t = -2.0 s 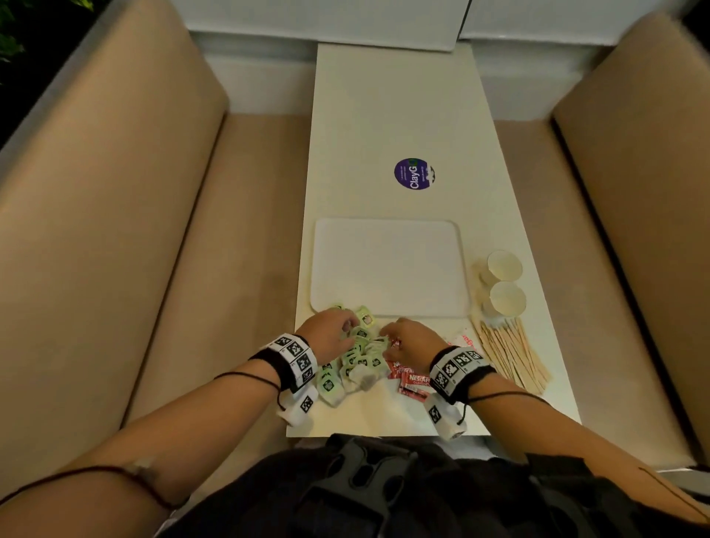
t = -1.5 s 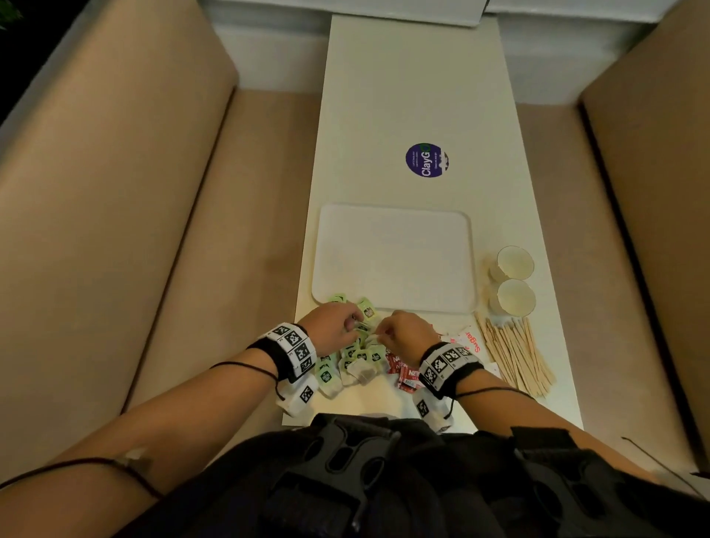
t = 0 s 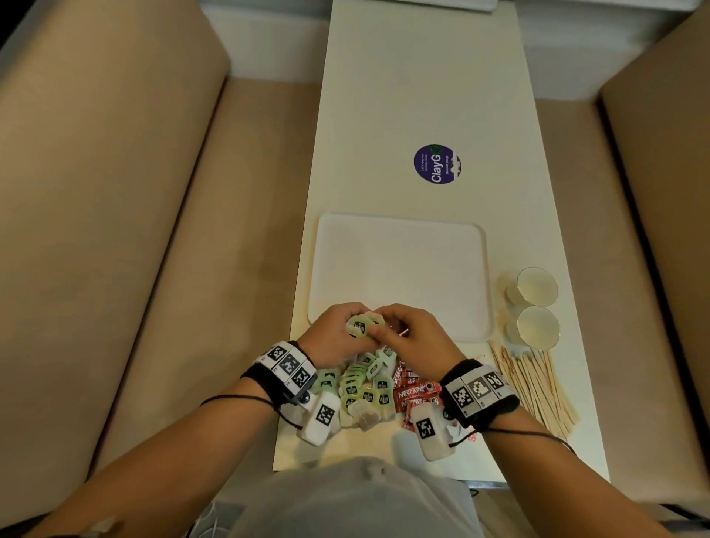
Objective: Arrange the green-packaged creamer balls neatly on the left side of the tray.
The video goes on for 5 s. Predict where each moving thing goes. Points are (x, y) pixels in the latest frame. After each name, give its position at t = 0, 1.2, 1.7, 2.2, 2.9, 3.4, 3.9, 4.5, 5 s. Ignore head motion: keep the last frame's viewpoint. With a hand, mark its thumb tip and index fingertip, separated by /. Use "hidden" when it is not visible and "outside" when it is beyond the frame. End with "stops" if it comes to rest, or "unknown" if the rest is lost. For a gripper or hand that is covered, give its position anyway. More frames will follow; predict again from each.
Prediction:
green-labelled packet: (368, 323) (351, 235) (332, 215) (326, 210) stops
green-labelled packet: hidden (308, 246) (308, 241) (307, 235) (336, 227) (337, 221) (348, 205) stops
green-labelled packet: hidden hidden hidden hidden (316, 237) (315, 232) (307, 220) (313, 213) (318, 217)
left hand: (382, 340)/(377, 327) (325, 246)/(317, 242) (316, 254)/(314, 241) (321, 242)/(318, 230) (333, 238)/(332, 232) (333, 229)/(331, 230) (322, 225)/(314, 214) (323, 221)/(327, 213) (332, 229)/(314, 191)
right hand: (372, 325)/(369, 319) (355, 240)/(356, 246) (339, 217)/(339, 227) (336, 210)/(339, 212) (340, 229)/(341, 231) (340, 233)/(341, 241) (354, 217)/(362, 226) (347, 217)/(357, 230) (342, 218)/(344, 227)

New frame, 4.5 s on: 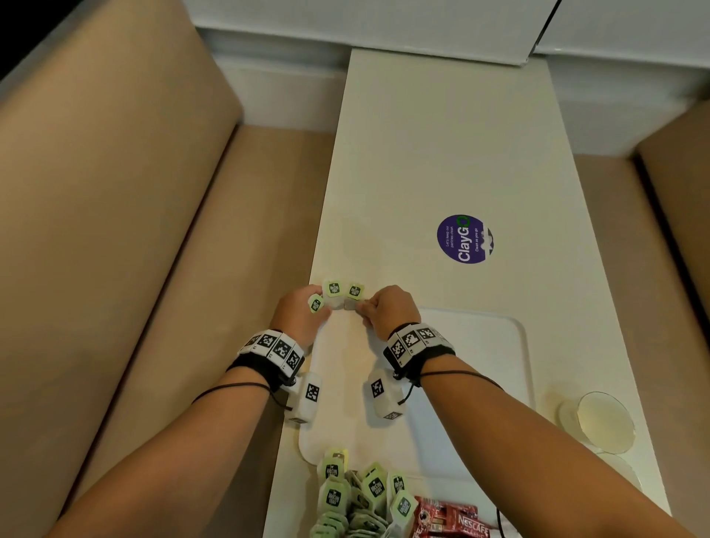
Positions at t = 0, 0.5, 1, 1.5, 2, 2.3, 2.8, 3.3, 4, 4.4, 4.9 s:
green-labelled packet: (315, 303) (320, 311) (347, 331) (355, 335) (368, 310) (382, 296) (379, 294) stops
green-labelled packet: hidden hidden hidden hidden (335, 318) (315, 305) (319, 294) (322, 299) (336, 306) (347, 301) (329, 295)
green-labelled packet: hidden hidden hidden hidden hidden hidden hidden hidden hidden (294, 353) (307, 349)
left hand: (326, 311)/(332, 301) (337, 327)/(318, 276) (348, 347)/(349, 319) (356, 354)/(356, 340) (353, 329)/(349, 316) (331, 315)/(323, 311) (332, 300)/(329, 292) (321, 311)/(327, 291) (327, 311)/(326, 319) (306, 330)/(312, 330) (310, 337)/(319, 313)
right hand: (356, 305)/(367, 322) (350, 314)/(351, 326) (351, 330)/(344, 324) (363, 331)/(354, 317) (371, 327)/(376, 337) (388, 309)/(388, 322) (383, 311)/(393, 323) (386, 307)/(394, 317) (335, 320)/(345, 325) (350, 314)/(354, 330) (335, 308)/(339, 320)

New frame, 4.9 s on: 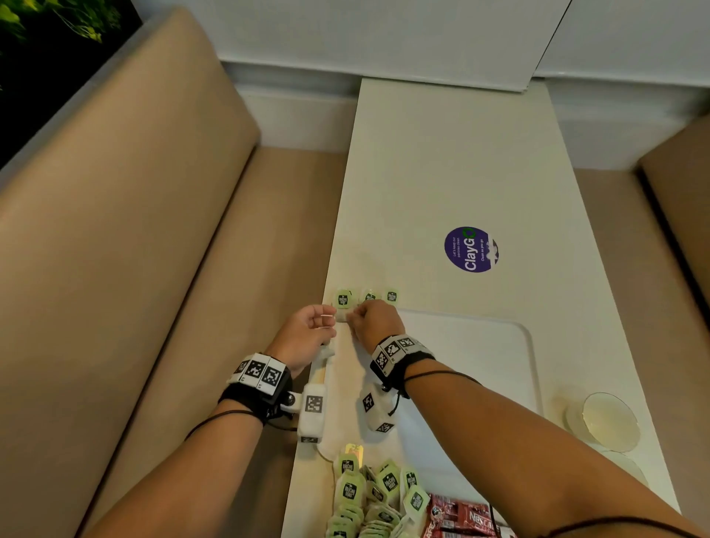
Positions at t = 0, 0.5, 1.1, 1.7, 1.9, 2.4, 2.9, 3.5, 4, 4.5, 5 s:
green-labelled packet: (324, 352) (337, 328) (358, 325) (367, 304) stops
left hand: (326, 339)/(335, 317) (337, 328)/(342, 302) (361, 330)/(356, 322) (339, 313)/(338, 324) (341, 312)/(344, 317) (340, 313)/(342, 316) (343, 379)/(344, 366) (354, 471)/(354, 428) (356, 461)/(353, 439) (365, 483)/(361, 472) (372, 440)/(384, 435)
right hand: (349, 314)/(354, 325) (346, 348)/(345, 333) (359, 329)/(363, 341) (367, 315)/(378, 332) (372, 313)/(383, 325) (388, 308)/(401, 315) (394, 390)/(396, 387) (375, 496)/(375, 466) (383, 490)/(381, 480) (395, 488)/(389, 485) (405, 477)/(391, 478)

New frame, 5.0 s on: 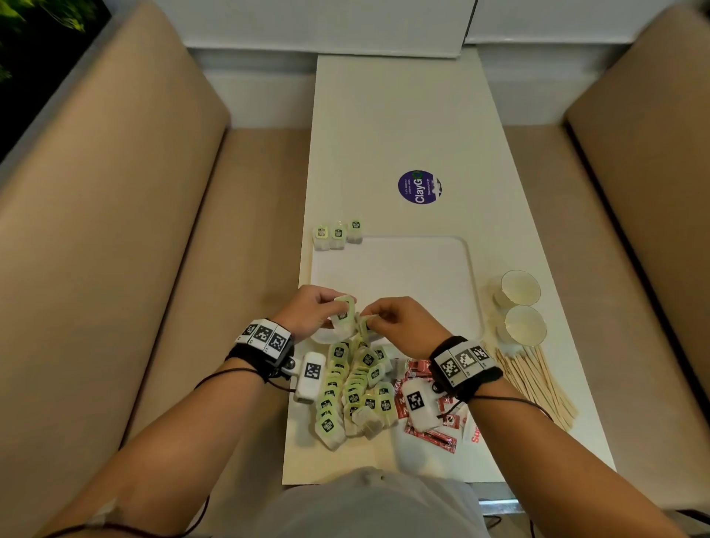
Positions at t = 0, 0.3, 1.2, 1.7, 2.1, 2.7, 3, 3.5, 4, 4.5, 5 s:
green-labelled packet: (363, 327) (362, 319) (353, 309) (352, 292) (360, 248) (355, 234) stops
green-labelled packet: (344, 314) (340, 308) (335, 308) (332, 294) (328, 279) (331, 260) (338, 255) (334, 255) (321, 254) (321, 242) (321, 241)
green-labelled packet: hidden hidden hidden (318, 289) (314, 268) (319, 252) (326, 247) (320, 247) (308, 252) (294, 260) (306, 251)
left hand: (347, 307)/(355, 302) (346, 292)/(357, 293) (351, 318)/(355, 314) (338, 292)/(341, 292) (328, 273)/(332, 267) (332, 259)/(335, 253) (339, 255)/(342, 248) (331, 261)/(336, 249) (321, 261)/(325, 253) (302, 268)/(306, 256) (309, 259)/(309, 249)
right hand: (370, 319)/(361, 322) (362, 312)/(351, 313) (352, 305)/(351, 297) (358, 306)/(354, 311) (365, 256)/(365, 261) (358, 246)/(365, 256) (362, 244)/(364, 255) (345, 248)/(349, 263) (328, 260)/(331, 267) (330, 252)/(330, 258) (325, 247)/(329, 262)

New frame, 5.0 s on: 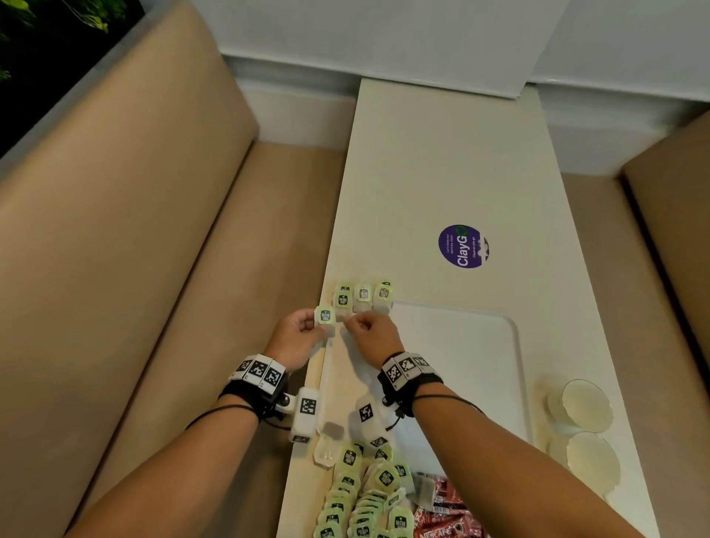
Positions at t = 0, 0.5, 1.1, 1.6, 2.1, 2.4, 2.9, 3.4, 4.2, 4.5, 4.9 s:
green-labelled packet: (325, 317) (352, 314) (364, 302) stops
green-labelled packet: hidden hidden hidden hidden hidden hidden hidden hidden (410, 528) (414, 499) (406, 468)
green-labelled packet: hidden hidden hidden hidden hidden hidden hidden hidden (391, 516) (392, 481) (379, 444)
bunch of green-labelled packets: hidden hidden hidden hidden hidden hidden hidden hidden (382, 495) (382, 474) (369, 431)
white packet with green label: (327, 448) (327, 448) (327, 448) (327, 448) (327, 448) (328, 454) (334, 441) (356, 439) (362, 423) hidden hidden
left hand: (327, 329)/(329, 317) (345, 329)/(342, 319) (338, 323)/(342, 315) (346, 374)/(347, 370) (322, 455)/(345, 438) (309, 459)/(341, 447) (341, 451)/(335, 455) (369, 451)/(372, 473) (373, 428)/(394, 441) (414, 458)/(418, 472) (393, 463)/(394, 458)
right hand: (347, 317)/(350, 336) (359, 326)/(357, 338) (368, 316)/(370, 336) (370, 363)/(389, 378) (375, 460)/(377, 436) (385, 476)/(377, 455) (397, 484)/(389, 473) (396, 490)/(394, 484) (390, 495)/(384, 488) (392, 452)/(387, 443) (401, 429)/(397, 417)

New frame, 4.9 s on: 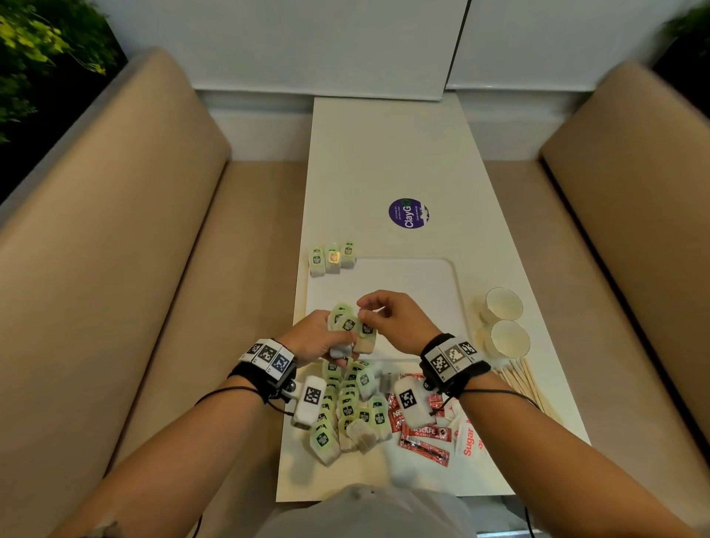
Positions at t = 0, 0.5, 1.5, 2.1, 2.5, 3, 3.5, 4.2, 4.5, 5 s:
green-labelled packet: (366, 333) (354, 311) (360, 271) (351, 259) stops
green-labelled packet: (347, 326) (326, 311) (314, 276) (311, 266) (309, 264) (307, 271) (312, 282) (319, 267) stops
bunch of green-labelled packets: (339, 318) (318, 306) (311, 272) (309, 265) (306, 264) (304, 265) (299, 274) (292, 284) stops
left hand: (358, 335)/(359, 335) (336, 318)/(341, 309) (326, 283)/(323, 275) (313, 278)/(314, 268) (312, 274)/(313, 267) (314, 277)/(319, 265) (315, 287)/(315, 273) (294, 296)/(301, 284) (293, 293)/(297, 284) (295, 289)/(296, 287)
right hand: (361, 312)/(358, 307) (361, 318)/(364, 326) (365, 281)/(365, 288) (357, 268)/(355, 272) (353, 268)/(354, 274) (338, 275)/(344, 281) (318, 291)/(320, 296) (322, 274)/(323, 281) (320, 273)/(319, 283) (322, 270)/(327, 275)

